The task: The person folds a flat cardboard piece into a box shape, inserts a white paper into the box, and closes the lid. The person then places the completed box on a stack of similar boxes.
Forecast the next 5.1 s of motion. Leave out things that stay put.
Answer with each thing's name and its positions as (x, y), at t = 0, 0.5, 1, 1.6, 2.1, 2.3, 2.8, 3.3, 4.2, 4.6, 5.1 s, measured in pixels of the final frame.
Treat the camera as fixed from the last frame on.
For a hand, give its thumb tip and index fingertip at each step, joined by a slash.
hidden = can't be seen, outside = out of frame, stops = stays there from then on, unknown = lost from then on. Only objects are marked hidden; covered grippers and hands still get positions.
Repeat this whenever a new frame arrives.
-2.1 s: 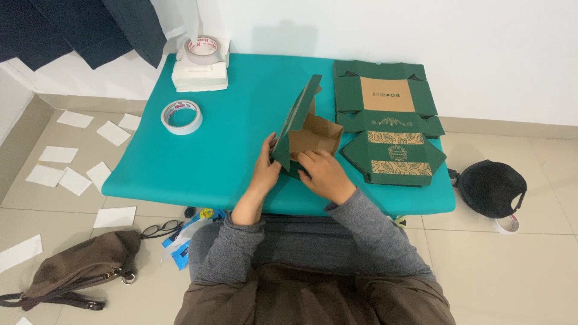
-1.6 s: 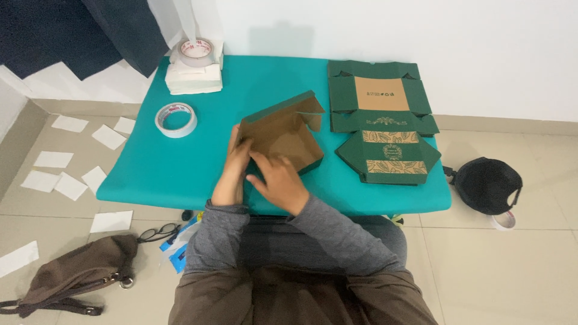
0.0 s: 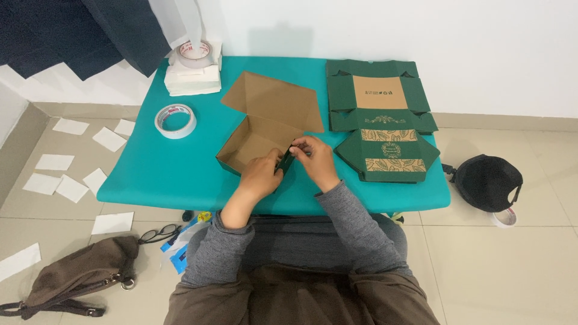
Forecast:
right hand: (292, 148)/(294, 144) (298, 144)/(291, 141) (305, 146)/(298, 149) (300, 148)/(296, 152) (294, 149)/(288, 152) (295, 149)/(290, 151) (294, 150)/(288, 151) (295, 151)/(284, 149) (297, 152)/(293, 156) (297, 156)/(294, 164) (295, 155)/(290, 162)

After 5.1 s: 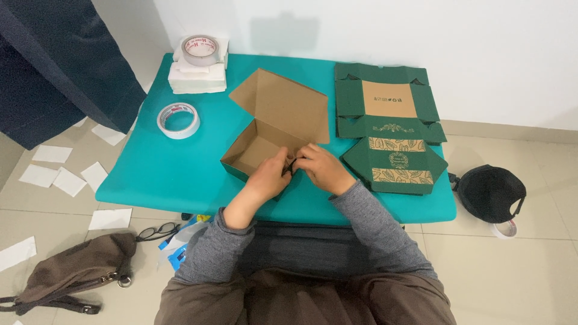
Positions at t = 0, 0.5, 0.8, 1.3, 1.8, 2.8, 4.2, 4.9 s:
left hand: (289, 173)/(291, 159) (292, 181)/(292, 161) (293, 183)/(292, 159) (296, 179)/(293, 160) (295, 175)/(293, 161) (298, 166)/(297, 161) (294, 163)/(296, 151) (291, 162)/(290, 162)
right hand: (301, 162)/(296, 168) (305, 156)/(305, 162) (303, 159)/(303, 161) (305, 162)/(300, 164) (304, 153)/(300, 152) (303, 153)/(302, 155) (303, 166)/(301, 165) (297, 168)/(298, 172)

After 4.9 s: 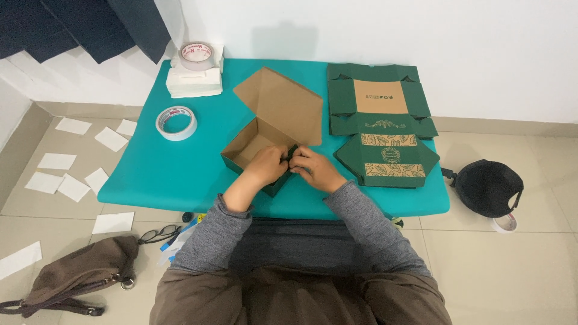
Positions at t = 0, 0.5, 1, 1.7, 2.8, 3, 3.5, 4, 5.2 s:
green cardboard box with hinged lid: (268, 138) (268, 141) (269, 143) (276, 145) (284, 137) (278, 133) (280, 122) stops
white paper napkin: hidden hidden hidden hidden hidden hidden hidden (196, 77) (162, 47)
left hand: (286, 160)/(285, 161) (285, 164)/(284, 165) (236, 147)/(236, 139) (241, 117)/(241, 119) (261, 94)/(262, 97) (259, 81)/(263, 74) (211, 78)/(212, 74) (212, 77)/(211, 79) (148, 54)/(150, 51)
right hand: (291, 166)/(292, 169) (292, 170)/(288, 157) (291, 169)/(299, 155) (317, 129)/(322, 119) (313, 98)/(319, 104) (311, 89)/(311, 86) (324, 69)/(322, 80) (327, 69)/(322, 79) (325, 68)/(322, 64)

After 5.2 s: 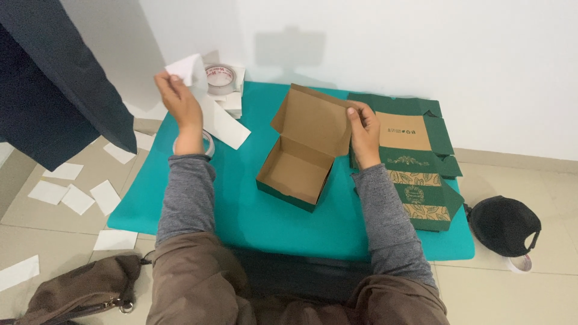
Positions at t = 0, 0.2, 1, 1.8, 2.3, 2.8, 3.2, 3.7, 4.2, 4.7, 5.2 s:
green cardboard box with hinged lid: (301, 155) (299, 158) (307, 157) (301, 171) (297, 166) (299, 157) (301, 157) (302, 162) (299, 161) (301, 165) (301, 170)
white paper napkin: (185, 72) (169, 75) (284, 142) (307, 170) (318, 149) (291, 157) (281, 177) (298, 178) (288, 174) (288, 181) (302, 186)
white paper napkin: (226, 125) (221, 124) (202, 141) stops
left hand: (170, 79)/(173, 75) (150, 86)/(151, 81) (263, 130)/(265, 129) (291, 157)/(298, 159) (286, 141)/(261, 113) (270, 126)/(274, 119) (270, 131)/(273, 122) (269, 139)/(273, 128) (268, 139)/(271, 129) (270, 144)/(269, 130) (271, 151)/(268, 135)
right hand: (350, 106)/(346, 101) (344, 116)/(359, 98) (330, 146)/(330, 130) (320, 139)/(312, 138) (329, 136)/(336, 129) (303, 156)/(298, 153) (282, 179)/(280, 172) (277, 180)/(286, 176) (292, 170)/(297, 168) (299, 177)/(298, 174) (336, 161)/(340, 152)

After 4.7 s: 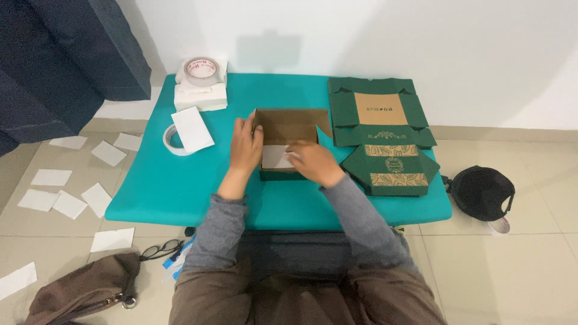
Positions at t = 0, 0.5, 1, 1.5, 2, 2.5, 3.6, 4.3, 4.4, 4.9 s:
white paper napkin: (278, 156) (291, 157) (291, 157) (291, 157) (291, 157) hidden hidden hidden hidden hidden
left hand: (258, 126)/(256, 114) (260, 132)/(256, 118) (260, 134)/(259, 122) (266, 144)/(261, 128) (265, 157)/(262, 134) (254, 159)/(262, 137) (280, 170)/(269, 134) (279, 155)/(269, 122) (279, 153)/(269, 123) (280, 161)/(270, 124)
right hand: (289, 155)/(287, 153) (322, 138)/(325, 130) (323, 141)/(327, 128) (320, 146)/(321, 138) (320, 158)/(322, 137) (324, 156)/(321, 136) (312, 162)/(311, 135) (314, 150)/(313, 131) (313, 152)/(311, 133) (314, 153)/(311, 138)

